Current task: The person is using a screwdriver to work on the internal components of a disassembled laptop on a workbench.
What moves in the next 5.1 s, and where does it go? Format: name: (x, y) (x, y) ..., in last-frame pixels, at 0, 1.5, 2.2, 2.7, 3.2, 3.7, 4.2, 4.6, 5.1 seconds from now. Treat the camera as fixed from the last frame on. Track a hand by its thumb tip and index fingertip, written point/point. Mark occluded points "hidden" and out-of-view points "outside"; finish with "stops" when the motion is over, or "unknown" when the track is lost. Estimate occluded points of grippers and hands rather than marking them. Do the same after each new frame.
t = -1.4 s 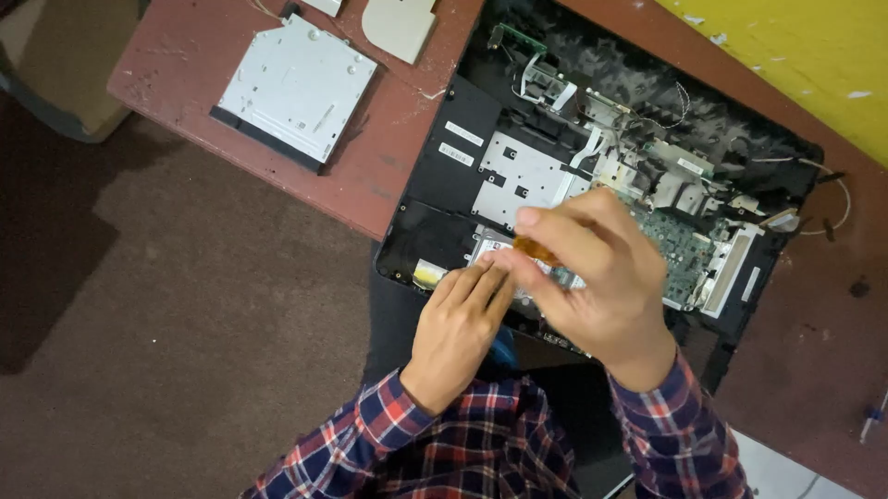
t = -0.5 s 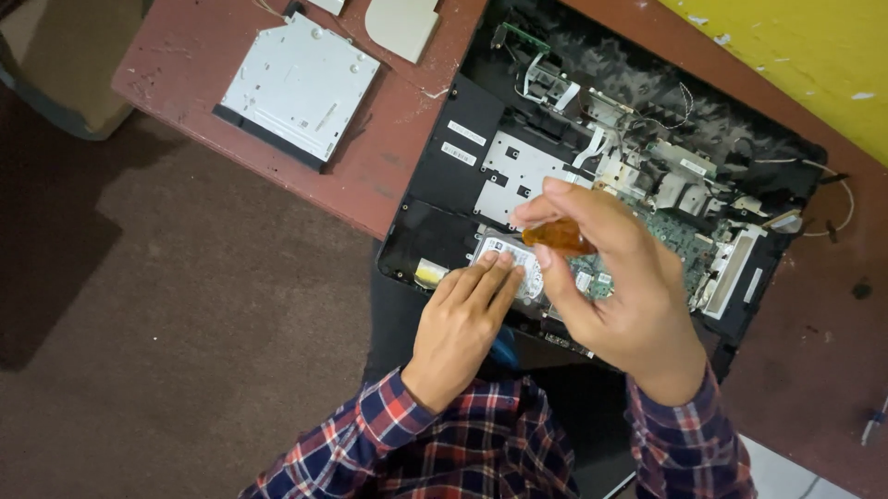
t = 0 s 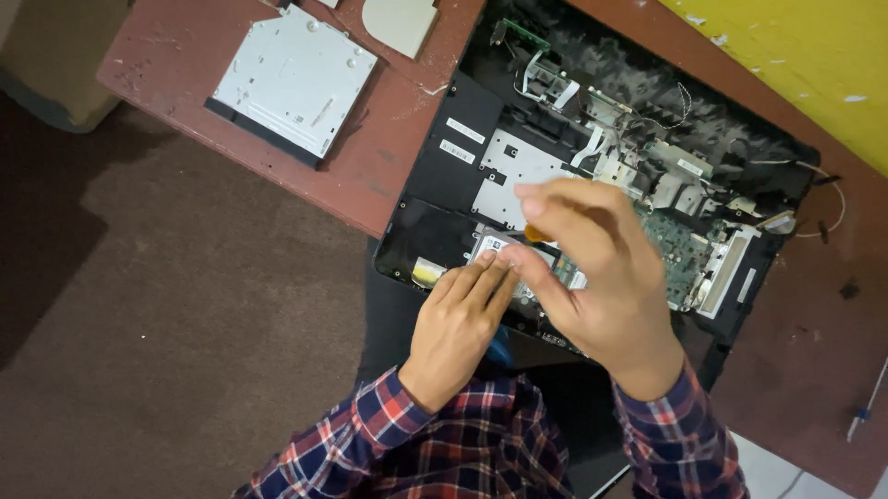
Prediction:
long screwdriver with translucent amber handle: (534, 233) (535, 274) (542, 278) (528, 267) (533, 257) (550, 252) (545, 287) (528, 267) (532, 264)
right hand: (511, 246)/(530, 202) (529, 291)/(526, 234) (532, 280)/(524, 242) (504, 285)/(526, 267) (512, 264)/(526, 227) (540, 273)/(545, 205) (533, 286)/(510, 251) (503, 272)/(519, 239) (516, 275)/(520, 235)

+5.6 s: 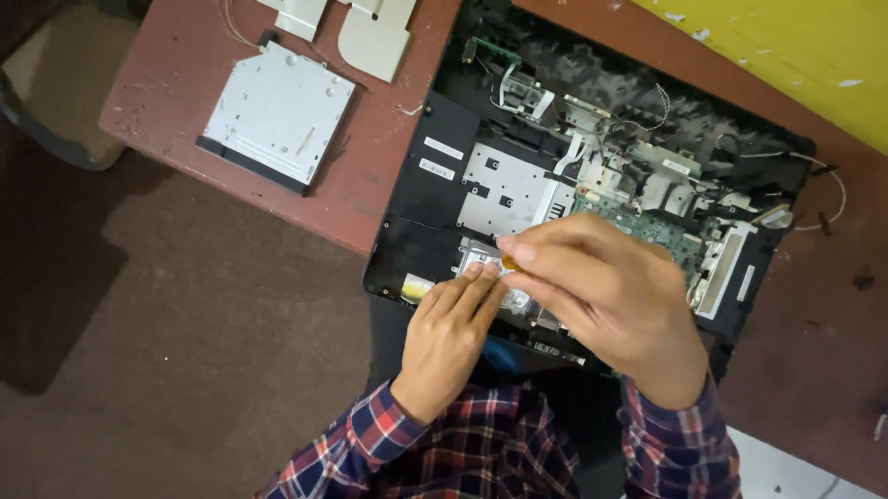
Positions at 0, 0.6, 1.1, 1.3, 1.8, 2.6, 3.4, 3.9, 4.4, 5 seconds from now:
long screwdriver with translucent amber handle: (511, 262) (527, 293) (538, 286) (529, 284) (507, 259) (509, 257) (503, 274) (523, 265) (504, 255) (624, 332)
left hand: (493, 305)/(505, 280) (486, 300)/(498, 288) (488, 299)/(501, 282) (487, 304)/(501, 281) (494, 303)/(506, 278) (492, 302)/(507, 277) (492, 297)/(500, 282) (492, 303)/(504, 278) (489, 299)/(503, 277) (498, 333)/(525, 285)
right hand: (507, 278)/(510, 250) (485, 289)/(499, 262) (546, 293)/(499, 265) (531, 312)/(523, 261) (529, 299)/(521, 258) (513, 293)/(511, 258) (473, 284)/(498, 277) (504, 281)/(518, 245) (468, 268)/(504, 238) (627, 352)/(648, 333)

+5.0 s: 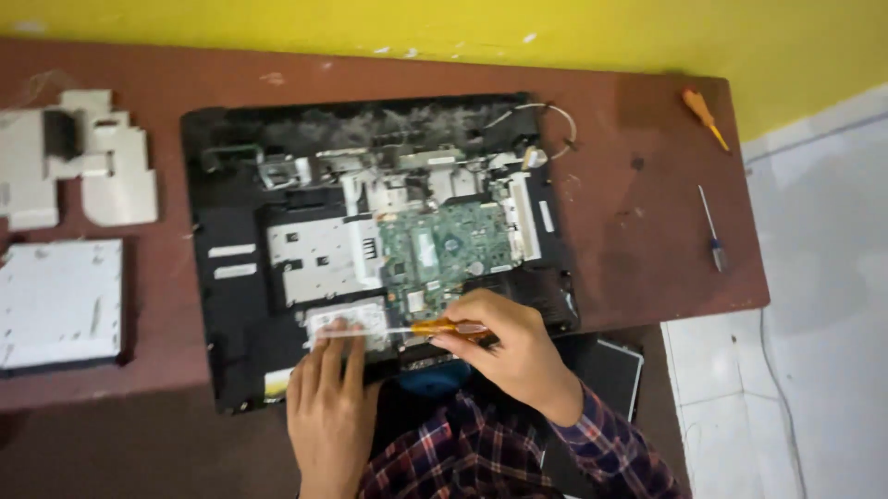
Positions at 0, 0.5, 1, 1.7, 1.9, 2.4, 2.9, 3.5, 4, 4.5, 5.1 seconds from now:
long screwdriver with translucent amber handle: (427, 327) (668, 290) (673, 305) (674, 305) (672, 304) (655, 297) (550, 282) (518, 302) (520, 308) (507, 314) (487, 324)
left hand: (375, 386)/(361, 333) (417, 370)/(357, 334) (383, 357)/(343, 327) (388, 364)/(358, 339) (384, 366)/(357, 342) (427, 339)/(421, 320) (372, 300)/(384, 279) (346, 289)/(361, 273) (352, 295)/(352, 275) (325, 312)/(316, 302) (306, 326)/(291, 312)
right hand: (440, 341)/(444, 317) (681, 308)/(715, 300) (682, 317)/(705, 329) (678, 316)/(704, 328) (677, 317)/(701, 329) (668, 313)/(686, 324) (572, 293)/(599, 283) (541, 310)/(567, 293) (543, 315)/(573, 295) (530, 320)/(561, 298) (508, 330)/(534, 314)

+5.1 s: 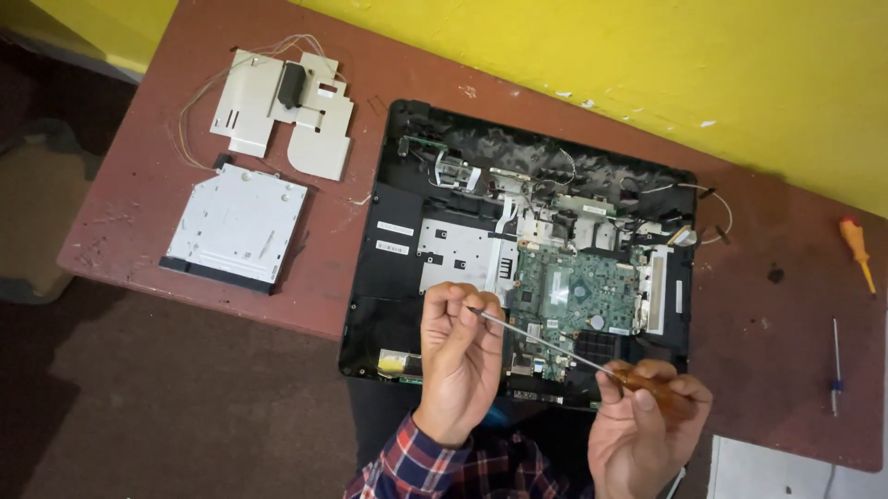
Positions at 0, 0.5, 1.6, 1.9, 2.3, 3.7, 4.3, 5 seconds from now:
long screwdriver with translucent amber handle: (616, 374) (593, 375) (611, 403) (617, 402) (619, 404) (613, 311) (545, 305) (525, 295)
left hand: (469, 313)/(459, 295) (459, 318)/(448, 302) (455, 316)/(449, 299) (462, 320)/(455, 299) (469, 324)/(462, 303) (478, 365)/(482, 338) (472, 364)/(479, 337) (469, 366)/(478, 335)
right hand: (641, 390)/(673, 384) (626, 391)/(645, 383) (601, 464)/(687, 431) (646, 421)/(690, 426) (652, 421)/(693, 430) (640, 315)/(718, 288) (571, 298)/(625, 259) (539, 292)/(591, 248)

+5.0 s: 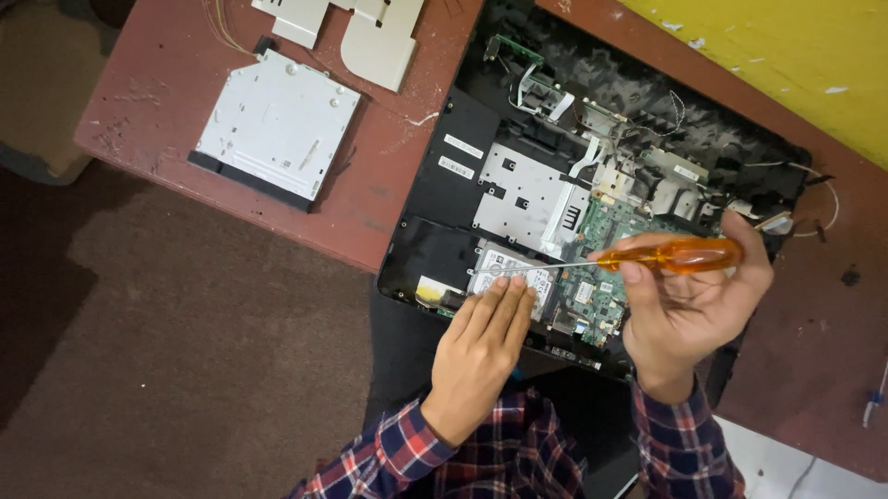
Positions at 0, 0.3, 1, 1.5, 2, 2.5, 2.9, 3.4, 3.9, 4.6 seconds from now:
long screwdriver with translucent amber handle: (616, 259) (613, 263) (605, 265) (631, 275) (691, 346) (693, 358) (690, 341) (723, 340) (629, 308) (606, 298)
left hand: (511, 320)/(531, 290) (513, 319)/(531, 291) (513, 319)/(530, 290) (536, 350)/(531, 311) (490, 330)/(485, 296) (484, 341)/(492, 330) (498, 349)/(501, 331) (534, 382)/(501, 335) (501, 327)/(527, 313) (500, 316)/(517, 324)
right hand: (631, 259)/(723, 221) (631, 263)/(714, 227) (619, 266)/(707, 231) (655, 272)/(754, 246) (747, 359)/(831, 340) (744, 367)/(817, 347) (736, 343)/(775, 322) (779, 347)/(839, 327) (673, 327)/(780, 305) (639, 316)/(731, 267)

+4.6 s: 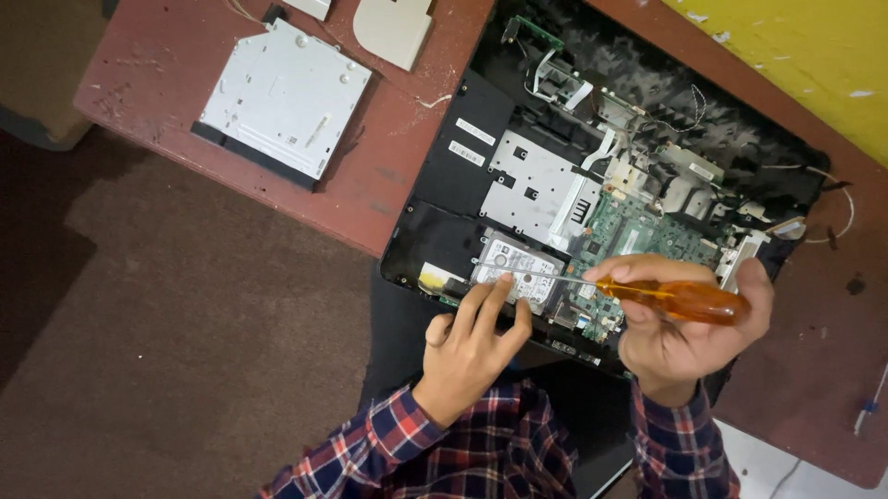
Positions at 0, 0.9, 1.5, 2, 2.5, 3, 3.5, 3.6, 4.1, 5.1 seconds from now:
long screwdriver with translucent amber handle: (616, 288) (607, 279) (571, 277) (541, 272) (535, 285) (540, 286) (529, 288) (538, 282) (536, 291) (527, 280)
right hand: (649, 308)/(752, 262) (634, 289)/(735, 249) (569, 296)/(628, 245) (514, 284)/(566, 246) (519, 298)/(561, 268) (533, 303)/(551, 258) (523, 302)/(518, 258) (547, 298)/(534, 243) (520, 300)/(535, 258) (516, 291)/(528, 266)

